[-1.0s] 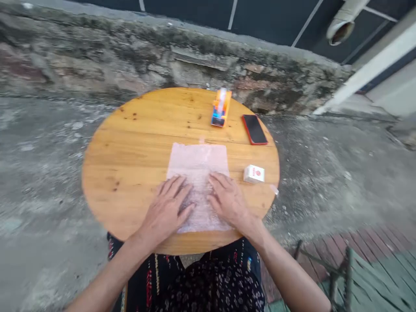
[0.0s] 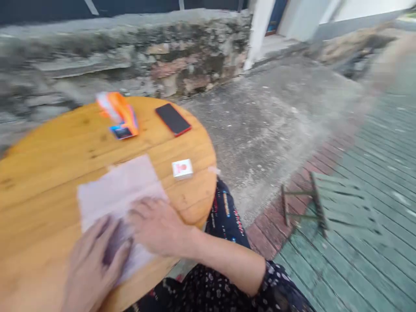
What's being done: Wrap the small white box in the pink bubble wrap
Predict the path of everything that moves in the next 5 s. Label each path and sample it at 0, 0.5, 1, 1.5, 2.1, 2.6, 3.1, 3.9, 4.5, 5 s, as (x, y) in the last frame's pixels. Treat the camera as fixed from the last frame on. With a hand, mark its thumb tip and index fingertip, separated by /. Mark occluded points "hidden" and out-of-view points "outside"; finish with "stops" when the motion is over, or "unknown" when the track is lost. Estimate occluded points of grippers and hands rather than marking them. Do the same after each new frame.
small white box: (182, 169) (182, 169) (182, 169) (182, 169) (182, 169) (125, 203) (115, 212) (113, 215) stops
left hand: (125, 245)/(120, 221) (116, 242)/(110, 220) (121, 232)/(113, 211) (121, 228)/(113, 207) (98, 262)/(83, 241) (105, 265)/(104, 244) (108, 265)/(105, 245) (107, 265)/(106, 244) (107, 266)/(104, 246) (93, 281)/(91, 265)
right hand: (132, 229)/(128, 218) (139, 216)/(130, 202) (138, 215)/(129, 197) (143, 229)/(132, 211) (183, 179)/(175, 158) (126, 213)/(107, 199) (119, 218)/(94, 212) (119, 221)/(94, 214) (118, 234)/(107, 229) (147, 246)/(149, 250)

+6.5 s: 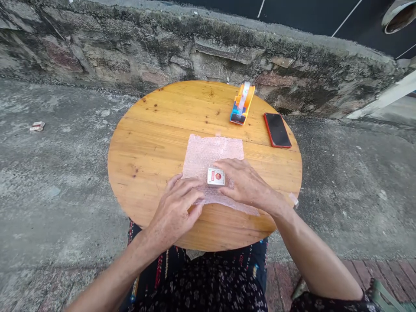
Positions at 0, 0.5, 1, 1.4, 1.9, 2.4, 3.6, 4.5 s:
left hand: (199, 198)/(204, 202) (199, 202)/(203, 206) (197, 203)/(202, 208) (199, 205)/(203, 211) (202, 197)/(205, 200) (206, 177)/(205, 180) (219, 201)/(229, 187) (221, 197)/(229, 188)
right hand: (220, 187)/(211, 165) (222, 180)/(213, 164) (223, 184)/(214, 166) (225, 185)/(216, 167) (228, 183)/(222, 167) (241, 180)/(236, 170) (242, 177)/(241, 167) (249, 184)/(243, 175)

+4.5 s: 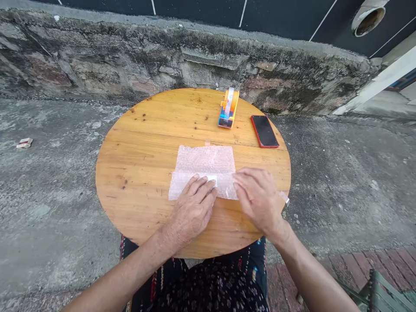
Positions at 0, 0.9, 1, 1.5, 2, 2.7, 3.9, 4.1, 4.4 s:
pink bubble wrap sheet: (205, 173) (204, 173) (204, 172) (205, 173) (206, 172) (209, 170) (217, 170) stops
left hand: (210, 201)/(218, 191) (168, 209)/(166, 201) (169, 204)/(164, 196) (186, 183)/(180, 189) (192, 185)/(190, 185) (200, 180)/(199, 181) (210, 188)/(210, 188) (204, 196)/(210, 193) (202, 194)/(212, 191)
right hand: (235, 186)/(230, 178) (208, 194)/(203, 185) (208, 193)/(203, 185) (207, 192)/(205, 187) (207, 192)/(205, 188) (207, 191)/(204, 188) (222, 194)/(210, 180) (223, 192)/(209, 179) (223, 190)/(208, 184)

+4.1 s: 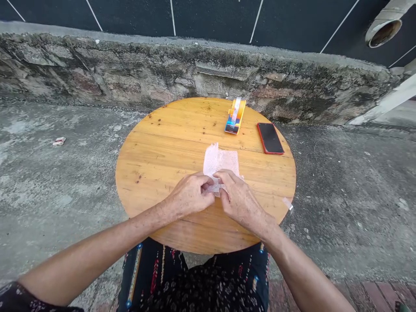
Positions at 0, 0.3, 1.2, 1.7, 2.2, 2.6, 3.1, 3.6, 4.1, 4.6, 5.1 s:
pink bubble wrap sheet: (221, 171) (222, 170) (221, 170) (223, 172) (222, 173) (221, 173) (220, 173) (217, 172) (213, 170) stops
right hand: (226, 191)/(213, 178) (226, 190)/(212, 183) (226, 190)/(213, 189) (250, 184)/(244, 180) (234, 185)/(241, 193) (228, 187)/(229, 187) (225, 185)/(224, 184) (221, 180)/(224, 183) (217, 181)/(217, 183) (221, 185)/(212, 187) (222, 185)/(210, 189)

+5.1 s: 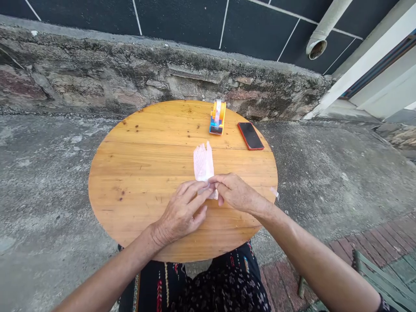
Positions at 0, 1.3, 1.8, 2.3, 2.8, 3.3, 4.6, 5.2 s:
left hand: (202, 203)/(214, 189) (210, 188)/(213, 195) stops
right hand: (218, 185)/(207, 192) (215, 185)/(208, 186) (216, 184)/(209, 187) (217, 167)/(205, 163) (210, 167)/(205, 169) (206, 169)/(201, 173) (220, 177)/(207, 176) (212, 195)/(207, 176)

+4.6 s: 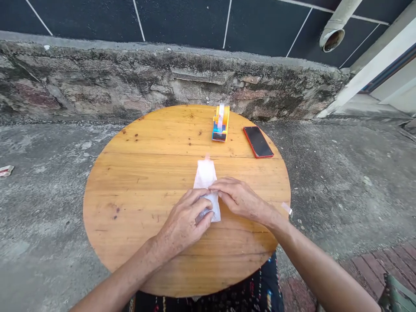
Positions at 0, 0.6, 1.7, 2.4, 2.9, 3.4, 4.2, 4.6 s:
pink bubble wrap sheet: (207, 190) (208, 192) (210, 208) (207, 204) (206, 199) (206, 198) (206, 193) (205, 199)
left hand: (208, 210)/(212, 211) (208, 211)/(213, 212) (214, 232)/(217, 223) (208, 225)/(217, 205) (210, 217)/(214, 204) (211, 208)/(211, 195) (207, 186)/(199, 190) (206, 191)/(199, 198)
right hand: (222, 194)/(208, 193) (214, 215)/(207, 193) (214, 227)/(209, 214) (209, 210)/(209, 211) (212, 219)/(207, 192) (211, 211)/(204, 192) (208, 194)/(207, 186) (206, 200)/(208, 198)

